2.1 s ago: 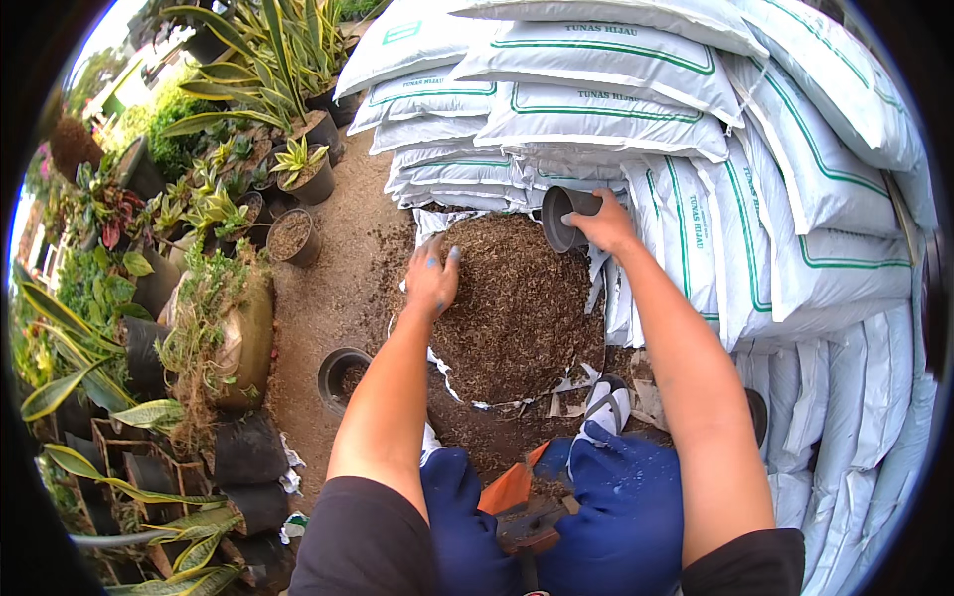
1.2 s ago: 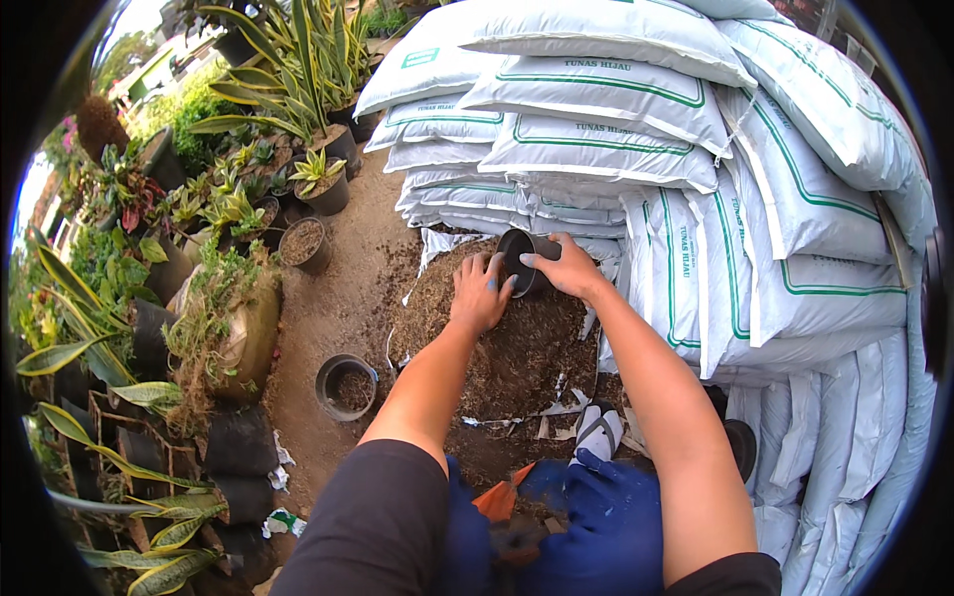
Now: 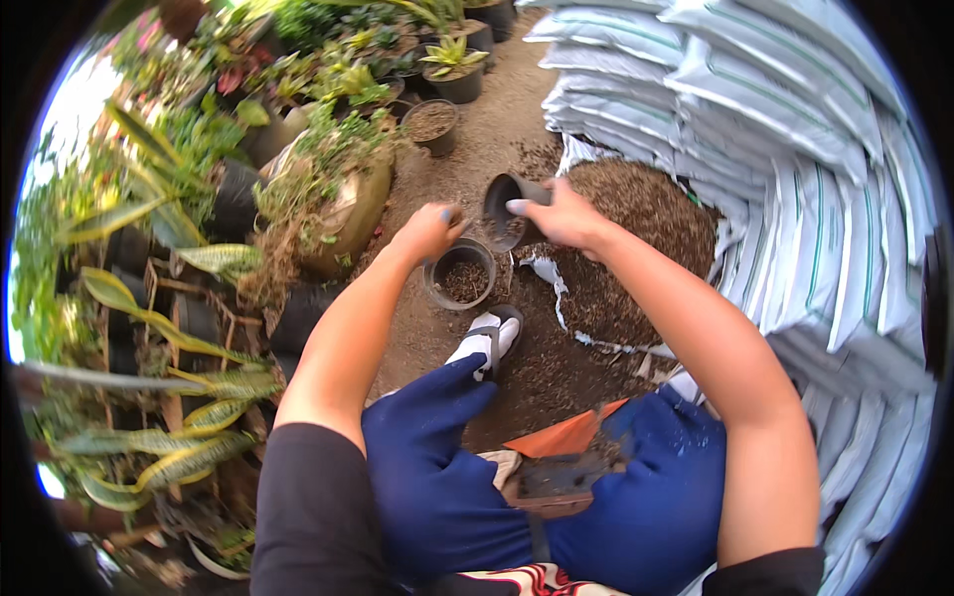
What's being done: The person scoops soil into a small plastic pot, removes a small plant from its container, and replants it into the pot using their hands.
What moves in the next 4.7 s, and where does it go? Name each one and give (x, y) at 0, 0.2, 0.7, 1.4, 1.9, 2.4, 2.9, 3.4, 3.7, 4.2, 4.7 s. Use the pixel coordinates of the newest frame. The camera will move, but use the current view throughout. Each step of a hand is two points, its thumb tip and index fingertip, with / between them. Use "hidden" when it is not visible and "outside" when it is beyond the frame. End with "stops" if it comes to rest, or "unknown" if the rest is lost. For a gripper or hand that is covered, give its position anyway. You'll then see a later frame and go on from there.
small black plastic pot: (513, 210) (497, 215) (603, 142) (714, 212) (703, 215) (703, 218) (701, 183) (562, 180) (546, 185) (587, 132) (540, 114)
dark plastic pot with wide rim: (461, 274) (461, 274) (461, 274) (461, 274) (461, 274) (461, 274) (461, 274) (461, 274) (496, 253) (557, 194) (538, 176)
left hand: (471, 217)/(462, 211) (468, 233)/(459, 227) (524, 212)/(527, 196) (633, 194)/(605, 169) (677, 203)/(663, 176) (672, 178)/(680, 183) (587, 191)/(584, 181) (424, 282)/(422, 257) (456, 240)/(449, 238) (505, 185)/(508, 184) (497, 160)/(500, 168)
right hand: (519, 193)/(550, 182) (490, 220)/(528, 185) (603, 138)/(632, 119) (715, 206)/(735, 198) (702, 208)/(718, 204) (702, 209)/(710, 210) (724, 170)/(717, 179) (603, 159)/(603, 163) (551, 177)/(571, 163) (594, 177)/(598, 112) (577, 156)/(546, 104)

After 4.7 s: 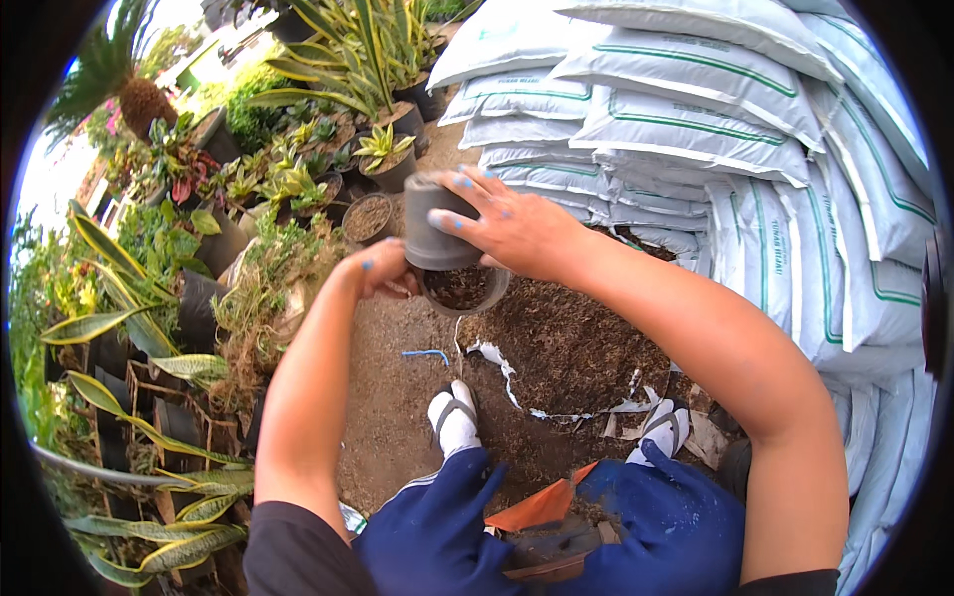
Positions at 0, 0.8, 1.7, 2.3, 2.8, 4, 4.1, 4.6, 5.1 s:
small black plastic pot: (441, 221) (558, 227) (624, 241) (622, 254) (626, 247) (464, 241) (474, 235) (503, 233) (498, 217)
dark plastic pot with wide rim: (459, 277) (409, 311) (409, 311) (409, 311) (409, 311) (473, 294) (476, 292) (483, 288) (493, 280)
left hand: (423, 263)/(428, 271) (395, 334)/(386, 343) (555, 265)/(537, 245) (610, 251)/(597, 225) (526, 281)/(538, 274) (436, 305)/(444, 316) (441, 303)/(448, 315) (450, 301)/(458, 315) (457, 297)/(466, 309)
right hand: (488, 253)/(443, 210) (579, 243)/(610, 223) (627, 257)/(658, 234) (612, 276)/(652, 247) (645, 248)/(642, 255) (483, 273)/(496, 217) (490, 274)/(505, 218) (524, 262)/(540, 209) (522, 263)/(533, 224)

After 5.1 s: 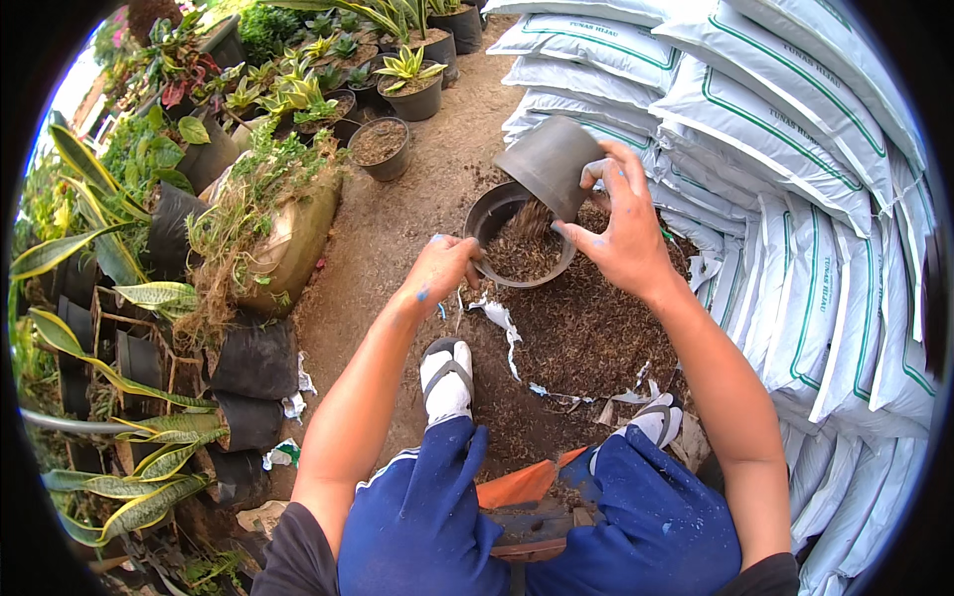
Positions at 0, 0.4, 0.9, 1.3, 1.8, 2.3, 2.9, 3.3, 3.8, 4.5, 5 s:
small black plastic pot: (550, 165) (551, 171) (538, 208) (623, 177) (682, 218) (703, 241) (678, 223) (663, 213) (647, 219) (662, 225) (681, 211)
dark plastic pot with wide rim: (520, 235) (496, 219) (411, 250) (427, 262) stops
left hand: (474, 247)/(480, 262) (457, 240)/(470, 253) (418, 264)/(434, 275) (503, 244)/(507, 254) (496, 230)/(484, 226) (505, 220)/(498, 219) (536, 201)/(528, 202) (568, 192)/(563, 191) (602, 200)/(605, 194) (650, 202)/(658, 191) (583, 207)/(594, 223)
right hand: (566, 224)/(591, 183) (563, 231)/(591, 197) (552, 256)/(582, 225) (633, 199)/(664, 176) (683, 217)/(712, 219) (691, 237)/(724, 234) (685, 231)/(707, 229) (676, 220)/(693, 215) (663, 229)/(679, 217) (685, 239)/(685, 233) (697, 227)/(698, 229)

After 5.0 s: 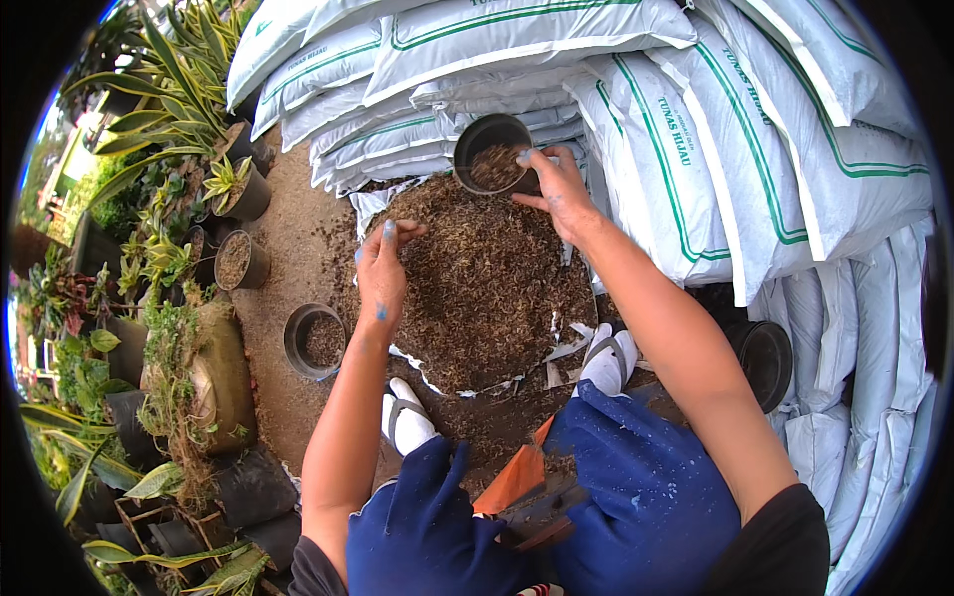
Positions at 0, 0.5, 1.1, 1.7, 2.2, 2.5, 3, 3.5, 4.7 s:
small black plastic pot: (495, 155) (482, 159) (364, 236) (287, 243) (306, 237) (310, 227) (336, 219) (355, 202) (365, 213)
dark plastic pot with wide rim: (316, 341) (316, 341) (324, 336) (326, 315) (347, 304) (354, 296) (355, 286) (353, 283) (369, 264)
left hand: (391, 221)/(416, 224) (379, 248)/(390, 245) (311, 318)/(302, 317) (299, 337)/(310, 341) (315, 319)/(327, 321) (320, 314)/(332, 316) (328, 309)/(342, 314) (327, 305)/(341, 310) (340, 291)/(349, 279)
right hand: (518, 160)/(528, 158) (512, 164)/(522, 156) (393, 231)/(412, 201) (311, 268)/(316, 210) (342, 255)/(341, 199) (347, 248)/(349, 196) (374, 232)/(378, 190) (386, 222)/(396, 179) (405, 230)/(418, 189)

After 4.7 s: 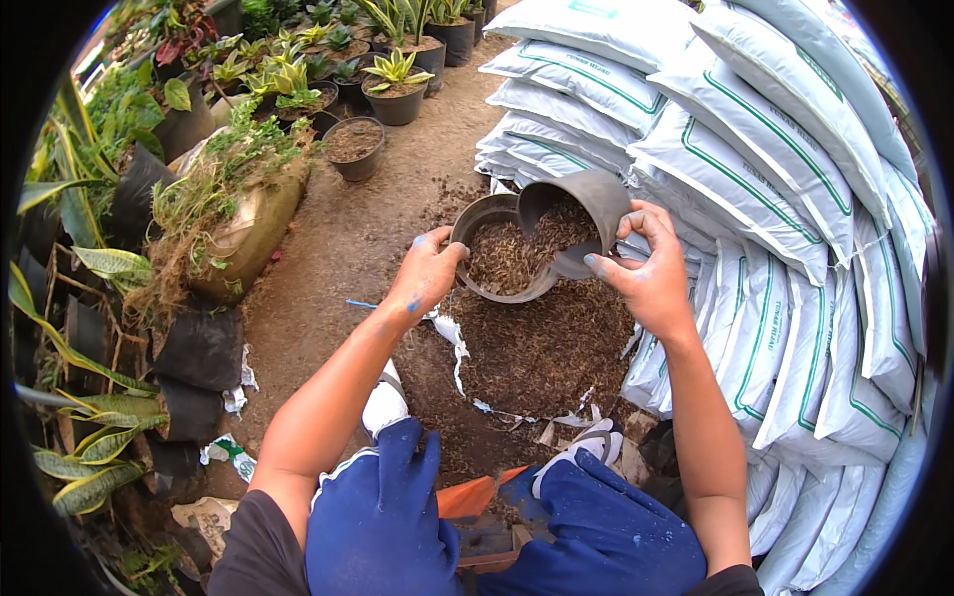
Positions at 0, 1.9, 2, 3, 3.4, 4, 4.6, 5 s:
small black plastic pot: (575, 221) (648, 215) (642, 215) (648, 296) (607, 291) (635, 293) (615, 276) (663, 291)
dark plastic pot with wide rim: (505, 249) (521, 240) (510, 238) (366, 256) stops
left hand: (463, 249)/(469, 244) (471, 245)/(481, 234) (456, 241)/(466, 230) (530, 343)/(535, 276) (537, 343)/(543, 290) (531, 262)/(510, 235) (563, 285)/(551, 245) (569, 309)/(571, 266)
right hand: (596, 258)/(626, 240) (649, 270)/(682, 264) (645, 271)/(676, 265) (639, 332)/(680, 296) (608, 339)/(633, 296) (615, 312)/(663, 294) (610, 327)/(650, 271) (643, 314)/(687, 289)

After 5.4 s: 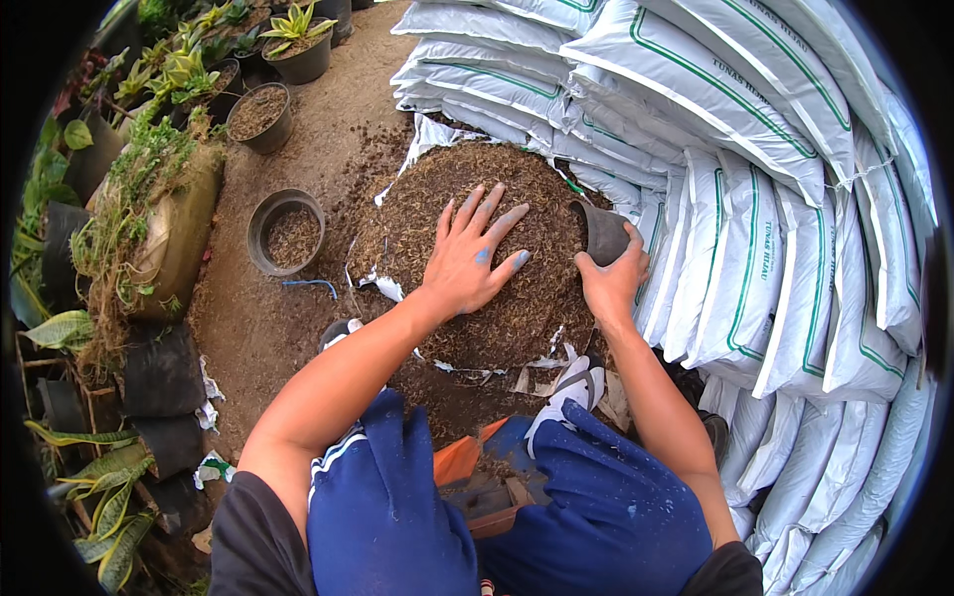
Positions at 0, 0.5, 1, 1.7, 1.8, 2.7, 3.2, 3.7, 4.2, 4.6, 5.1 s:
small black plastic pot: (604, 234) (585, 207) (610, 185) (602, 206) (601, 196) (586, 167) (541, 137) (564, 162) (612, 198) (567, 166) (565, 155)
right hand: (581, 258)/(632, 226) (569, 264)/(622, 199) (589, 215)/(639, 184) (580, 240)/(632, 202) (577, 245)/(632, 198) (570, 182)/(614, 167) (541, 170)/(566, 127) (569, 226)/(613, 166) (593, 208)/(634, 199) (555, 189)/(593, 170) (552, 201)/(594, 166)

